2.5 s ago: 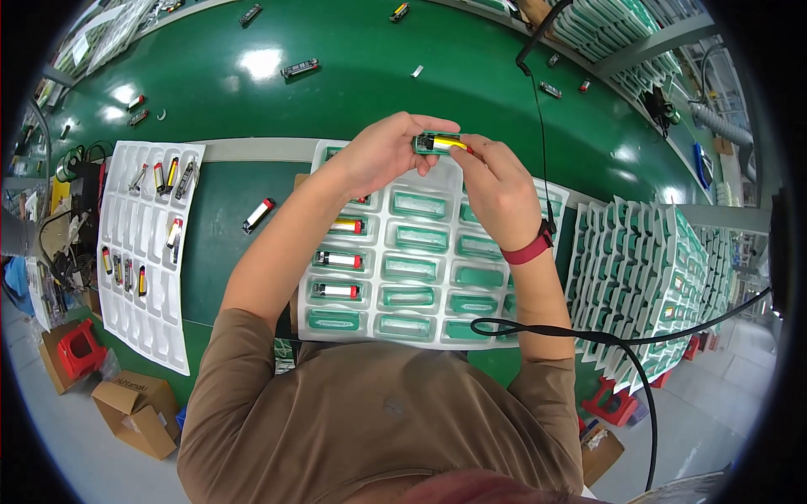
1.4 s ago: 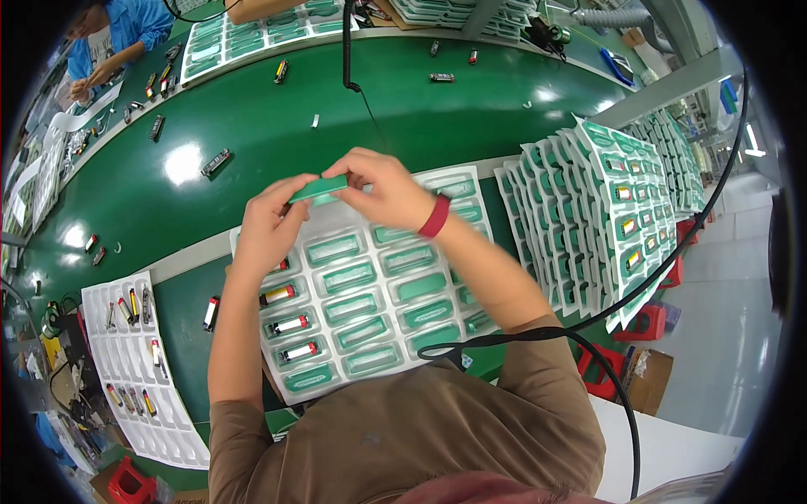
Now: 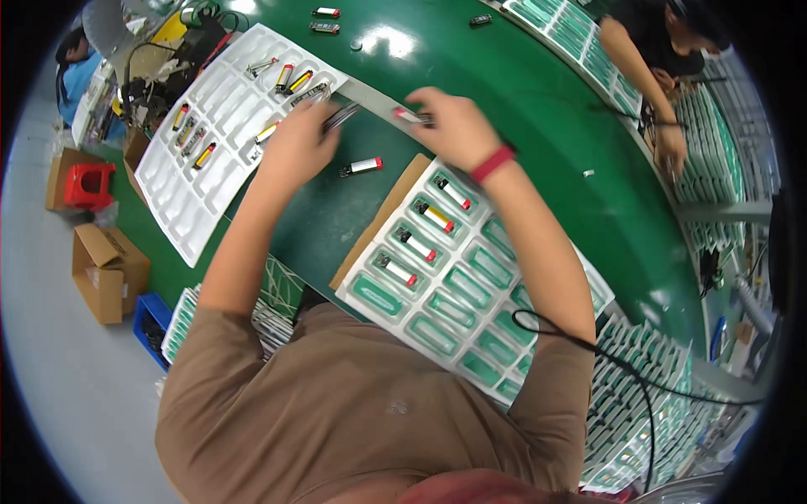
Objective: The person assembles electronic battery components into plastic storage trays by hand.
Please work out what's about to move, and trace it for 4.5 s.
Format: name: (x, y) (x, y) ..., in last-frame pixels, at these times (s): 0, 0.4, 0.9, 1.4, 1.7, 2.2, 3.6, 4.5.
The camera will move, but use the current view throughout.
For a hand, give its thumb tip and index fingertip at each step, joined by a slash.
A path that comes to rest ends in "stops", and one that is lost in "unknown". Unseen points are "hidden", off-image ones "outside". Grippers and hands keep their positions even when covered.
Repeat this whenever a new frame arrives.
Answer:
green plastic shell: (498, 236) (498, 236) (531, 234) (534, 223) (539, 221) (536, 215) (533, 216) (497, 235)
red-capped battery module: hidden (506, 117) (571, 243) (541, 227) (539, 221) (534, 217) hidden (497, 233)
red-capped battery module: (414, 117) (359, 145) stops
black battery module: (340, 117) (300, 165) stops
left hand: (338, 127)/(341, 112) (377, 188)/(384, 168) (509, 244)/(515, 232) (528, 235)/(549, 213) (530, 236)/(549, 213) (531, 219)/(544, 208) (524, 216)/(542, 209) (475, 269)/(482, 261)
right hand: (417, 125)/(418, 100) (503, 146)/(506, 113) (593, 267)/(592, 244) (561, 241)/(570, 232) (557, 236)/(565, 232) (550, 234)/(561, 218) (546, 236)/(558, 225) (523, 235)/(530, 231)

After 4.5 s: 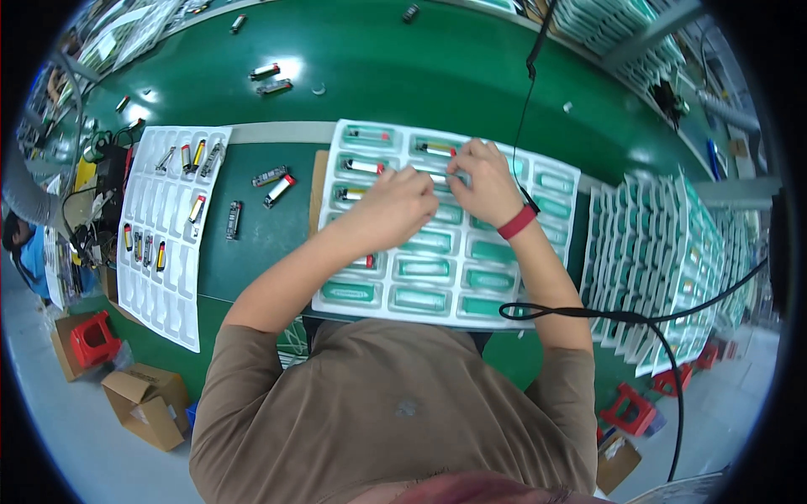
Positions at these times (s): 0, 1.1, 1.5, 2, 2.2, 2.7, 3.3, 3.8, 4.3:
green plastic shell: (445, 213) (408, 147) (415, 152) (409, 149) (410, 148) (413, 144) (417, 140) (360, 105) (373, 113)
red-capped battery module: hidden (415, 145) (421, 149) (419, 142) (318, 147) (238, 178) (184, 205) stops
red-capped battery module: (274, 87) (274, 87) (274, 87) (274, 87) (274, 87) (274, 87) (274, 87) (274, 87) (414, 106)
left hand: (425, 222)/(426, 211) (386, 130)/(419, 131) (396, 136)/(428, 135) (402, 146)/(424, 134) (418, 153)/(432, 135) (411, 158)/(427, 134) (390, 123)/(419, 120) (334, 111)/(356, 93) (342, 108)/(371, 97)
right hand: (454, 167)/(458, 159) (442, 155)/(424, 139) (451, 161)/(434, 151) (457, 159)/(439, 141) (348, 147)/(327, 141) (196, 192)/(192, 188) (440, 245)/(442, 241) (404, 95)/(398, 82) (447, 98)/(444, 89)

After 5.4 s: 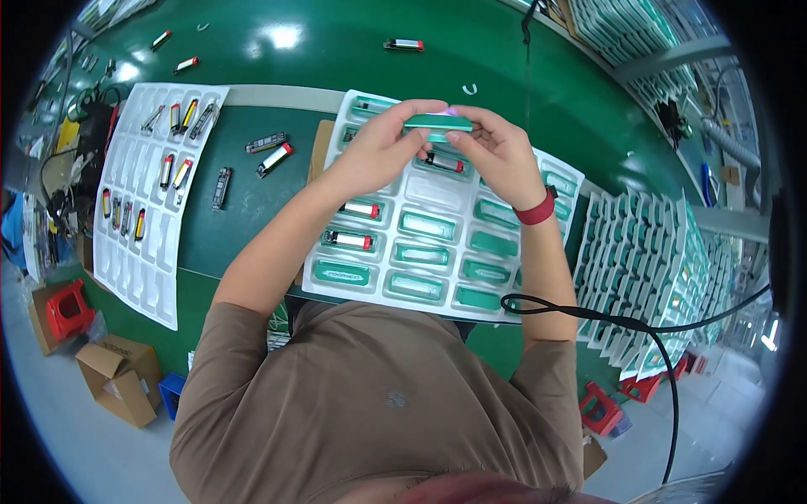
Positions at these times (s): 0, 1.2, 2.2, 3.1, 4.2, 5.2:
green plastic shell: (438, 122) (437, 190) stops
green plastic shell: (427, 226) (436, 162) (425, 135) (449, 166) hidden (433, 224)
red-capped battery module: (403, 44) (439, 54) (432, 135) hidden hidden (433, 225)
green plastic shell: (421, 255) (421, 255) (421, 255) (421, 255) (316, 143) (400, 171)
red-capped battery module: hidden hidden hidden hidden (257, 59) (406, 174)
left hand: (426, 131)/(443, 109) (421, 187)/(421, 165) (430, 154)/(438, 125) (421, 168)/(452, 143) (282, 136)/(316, 124) (384, 149)/(416, 150)
right hand: (452, 138)/(452, 116) (446, 61)/(441, 51) (458, 157)/(447, 137) (469, 176)/(475, 151) (272, 61)/(269, 51) (441, 191)/(429, 166)

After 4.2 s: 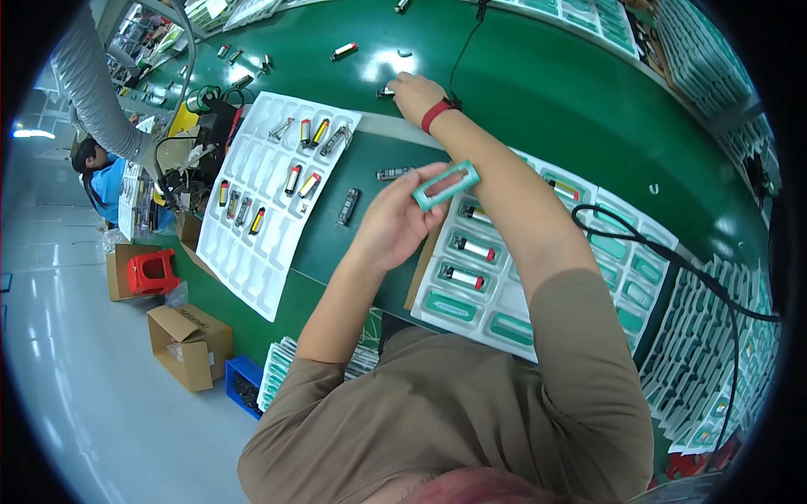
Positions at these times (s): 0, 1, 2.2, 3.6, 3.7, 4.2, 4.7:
green plastic shell: (445, 185) (517, 219) (542, 255) (525, 299) stops
red-capped battery module: (386, 92) (522, 215) (548, 241) (526, 299) stops
green plastic shell: (512, 329) (512, 329) (512, 329) (529, 305) (533, 292) (538, 275) (530, 274)
red-capped battery module: (403, 191) (403, 191) (403, 191) (566, 309) (554, 308) (549, 276) (554, 299)
left hand: (415, 173)/(446, 166) (505, 200)/(532, 203) (511, 263)/(546, 248) (513, 320)/(519, 300) (515, 310)/(538, 270) (535, 288)/(546, 259) (521, 272)/(544, 247)
right hand: (398, 95)/(395, 85) (550, 245)/(543, 222) (556, 278)/(562, 256) (582, 329)/(590, 312) (576, 328)/(584, 317) (566, 301)/(573, 295) (575, 314)/(581, 305)

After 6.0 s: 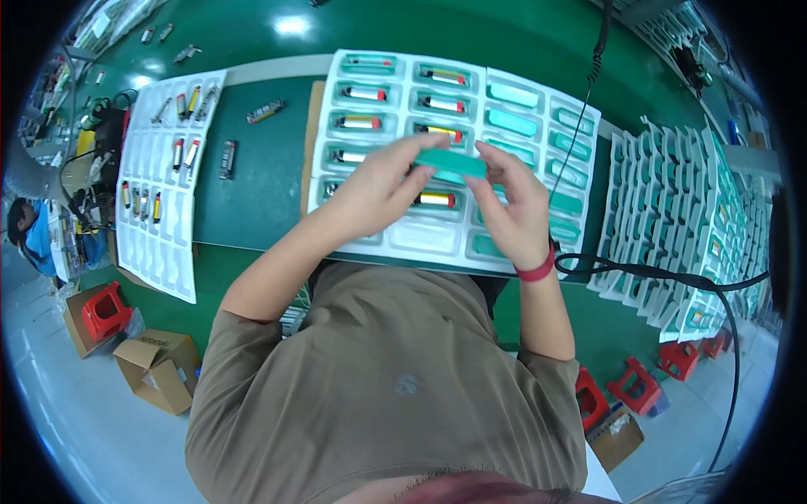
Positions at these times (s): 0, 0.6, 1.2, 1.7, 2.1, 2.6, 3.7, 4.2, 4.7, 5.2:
green plastic shell: (450, 164) (442, 198) (424, 236) stops
green plastic shell: hidden hidden (296, 229) (252, 164) (340, 147) (363, 136) (368, 124) (396, 134) (408, 127) (379, 121)
red-capped battery module: (265, 111) (265, 111) (265, 111) (308, 83) (416, 123) (388, 133) (383, 129) (407, 134) (418, 126) (393, 125)
left hand: (429, 173)/(449, 145) (394, 207)/(426, 188) (319, 241)/(308, 228) (266, 162)/(274, 133) (334, 145)/(366, 119) (342, 118)/(389, 107) (381, 138)/(394, 106) (390, 142)/(408, 122) (393, 151)/(416, 111) (383, 136)/(399, 101)
right hand: (471, 185)/(481, 147) (459, 210)/(461, 193) (320, 140)/(310, 125) (313, 96)/(295, 74) (418, 140)/(413, 106) (401, 130)/(421, 108) (409, 129)/(414, 118) (423, 138)/(433, 99) (431, 132)/(445, 115) (411, 133)/(422, 123)

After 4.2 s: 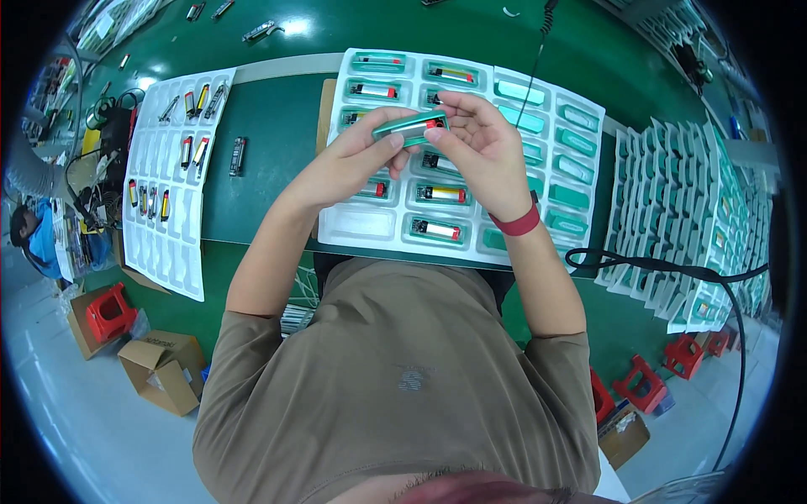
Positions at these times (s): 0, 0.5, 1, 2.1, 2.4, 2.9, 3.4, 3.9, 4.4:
green plastic shell: (410, 127) (426, 118) (407, 111) (236, 186) (244, 181) (377, 109) (399, 121) (410, 120) (414, 141)
red-capped battery module: (419, 129) (430, 121) (406, 119) (192, 147) (166, 155) stops
red-capped battery module: outside outside outside outside (350, 5) (416, 21) (372, 115) (385, 113) hidden
left hand: (402, 137)/(418, 118) (405, 146)/(426, 107) (395, 131)/(409, 97) (229, 204)/(227, 183) (235, 192)/(241, 167) (340, 104)/(380, 91) (368, 95)/(415, 103) (401, 129)/(418, 108) (382, 153)/(411, 117)
right hand: (434, 133)/(443, 95) (442, 127)/(455, 110) (423, 127)/(434, 118) (175, 130)/(176, 114) outside (461, 44)/(454, 27) (440, 130)/(417, 110) (439, 121)/(438, 94) (441, 150)/(421, 122)

